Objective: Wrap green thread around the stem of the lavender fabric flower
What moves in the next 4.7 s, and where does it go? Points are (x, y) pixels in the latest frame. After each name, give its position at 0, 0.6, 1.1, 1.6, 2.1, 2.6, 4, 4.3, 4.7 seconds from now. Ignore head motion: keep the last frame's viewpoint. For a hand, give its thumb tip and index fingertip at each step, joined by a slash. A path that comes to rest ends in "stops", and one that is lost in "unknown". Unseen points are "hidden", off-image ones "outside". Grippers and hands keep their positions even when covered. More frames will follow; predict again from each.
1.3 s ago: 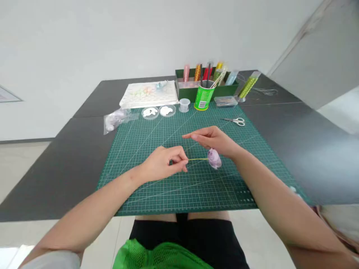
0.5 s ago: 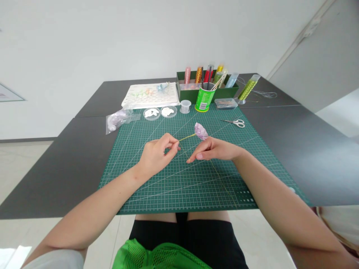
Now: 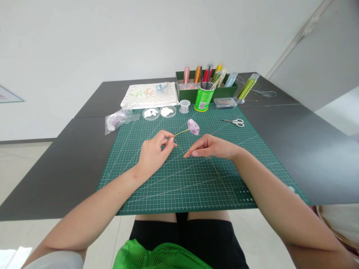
lavender fabric flower with green stem: (192, 128) (188, 122) (193, 129) (192, 126) (192, 126) (194, 124) (185, 120) (190, 131) (206, 157)
thin green thread: (180, 148) (188, 130) (213, 174) (213, 174) (217, 177) (217, 177) (218, 176) (216, 174) (216, 170)
left hand: (172, 139)/(173, 139) (174, 135)/(172, 138) (180, 141)/(177, 144) (181, 141)/(180, 143) (181, 142)/(180, 147) (182, 143)/(184, 144) (176, 137)/(174, 139) (176, 142)/(173, 145) (185, 160)/(182, 163)
right hand: (189, 155)/(184, 159) (199, 126)/(200, 125) (178, 138)/(172, 138) (179, 136)/(179, 140) (179, 138)/(181, 143) (182, 137)/(182, 141) (179, 143)/(180, 147) (185, 144)/(182, 146) (191, 134)/(185, 135)

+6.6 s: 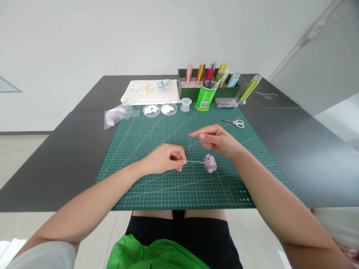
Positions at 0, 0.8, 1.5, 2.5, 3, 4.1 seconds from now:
lavender fabric flower with green stem: (209, 164) (203, 130) (187, 121) (214, 163) (204, 130) (190, 121)
thin green thread: (215, 176) (212, 169) (212, 171) (210, 173) (212, 170) (211, 167)
left hand: (187, 164)/(182, 166) (182, 142)/(175, 145) (169, 132)/(167, 136) (189, 164)/(187, 168) (185, 148)/(181, 151) (176, 135)/(174, 136)
right hand: (198, 136)/(189, 138) (185, 144)/(179, 145) (186, 158)/(181, 160) (192, 138)/(184, 139) (187, 147)/(181, 148) (186, 134)/(182, 145)

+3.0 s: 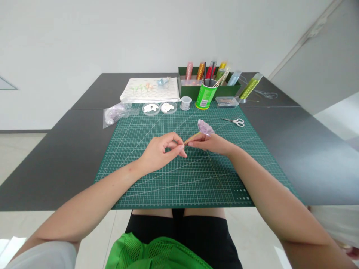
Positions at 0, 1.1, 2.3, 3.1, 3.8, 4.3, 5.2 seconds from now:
lavender fabric flower with green stem: (205, 129) (191, 119) (180, 107) (161, 91) (169, 99) (162, 91) (167, 93)
thin green thread: (212, 169) (212, 166) (211, 160) (206, 163) (190, 163) (193, 122) (180, 162)
left hand: (185, 147)/(181, 149) (176, 134)/(174, 135) (169, 127)/(168, 128) (155, 115)/(154, 116) (159, 120)/(160, 120) (155, 116)/(155, 116) (159, 118)/(159, 118)
right hand: (187, 146)/(181, 147) (186, 132)/(182, 144) (201, 122)/(196, 128) (184, 142)/(182, 145) (176, 159)/(174, 160) (214, 126)/(207, 121) (181, 154)/(171, 161)

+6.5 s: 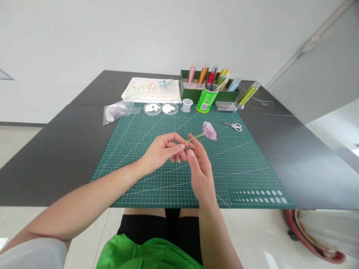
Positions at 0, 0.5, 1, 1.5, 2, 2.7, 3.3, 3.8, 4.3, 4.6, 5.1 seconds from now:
lavender fabric flower with green stem: (209, 132) (203, 137) (212, 152) (209, 134) (192, 124) (206, 154) (209, 136) (195, 131) (188, 119) (196, 124) (199, 127)
thin green thread: (218, 197) (187, 163) (192, 140) (213, 160) (213, 167) (215, 162) (211, 164) (209, 169) (207, 163) (205, 168) (215, 185)
left hand: (187, 147)/(185, 148) (181, 147)/(180, 150) (189, 160)/(187, 163) (185, 144)/(182, 148) (173, 132)/(171, 136) (181, 153)/(182, 157) (182, 146)/(183, 148) (176, 139)/(178, 138) (176, 133)/(175, 135) (184, 137)/(182, 140) (184, 141)/(183, 144)
right hand: (188, 150)/(187, 137) (193, 173)/(186, 178) (204, 123)/(192, 123) (190, 141)/(182, 141) (189, 156)/(179, 158) (203, 140)/(192, 142) (190, 146)/(182, 148) (188, 153)/(177, 156) (194, 136)/(191, 133) (194, 133)/(192, 125) (184, 135)/(183, 143)

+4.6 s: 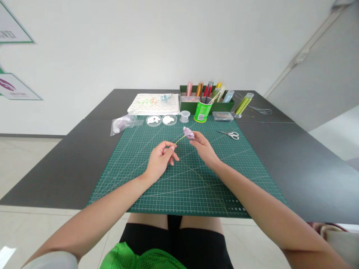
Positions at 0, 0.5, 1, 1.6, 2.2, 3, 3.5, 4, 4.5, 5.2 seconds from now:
lavender fabric flower with green stem: (188, 134) (190, 136) (190, 133) (188, 132) (187, 133) (189, 135) (193, 137) (201, 146) (181, 132) (202, 164)
thin green thread: (196, 174) (205, 190) (203, 187) (204, 188) (204, 186) (205, 186) (205, 185) (202, 181) stops
left hand: (177, 146)/(176, 149) (177, 150)/(177, 152) (179, 150)/(179, 151) (177, 148)/(181, 153) (178, 148)/(178, 155) (178, 149)/(176, 152) (179, 152)/(178, 155) (182, 156)/(180, 162) (170, 143)/(169, 148) (183, 166)/(182, 171)
right hand: (188, 142)/(187, 135) (176, 144)/(177, 151) (178, 144)/(178, 147) (179, 143)/(179, 147) (177, 145)/(178, 149) (176, 145)/(178, 149) (176, 147)/(179, 150) (176, 147)/(180, 152) (175, 157)/(178, 159) (188, 144)/(183, 144)

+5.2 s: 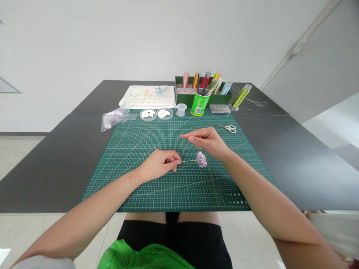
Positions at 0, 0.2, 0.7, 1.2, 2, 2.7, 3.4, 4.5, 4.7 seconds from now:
lavender fabric flower with green stem: (201, 159) (204, 164) (195, 137) (180, 125) (197, 155) (204, 156) (188, 136) (175, 122) (180, 127)
thin green thread: (204, 176) (183, 151) (204, 173) (204, 172) (205, 171) (207, 173) (203, 174) (186, 136) (198, 172)
left hand: (181, 162)/(180, 167) (183, 165)/(181, 170) (176, 151)/(173, 154) (166, 140)/(166, 145) (177, 159)/(176, 163) (181, 165)/(180, 166) (169, 147)/(171, 146) (165, 139)/(166, 140) (169, 143)/(169, 143)
right hand: (186, 139)/(181, 139) (185, 138)/(179, 138) (179, 150)/(174, 150) (183, 161)/(177, 161) (190, 146)/(183, 148) (181, 151)/(177, 151) (178, 163)/(172, 164) (194, 130)/(190, 130) (176, 140)/(171, 137)

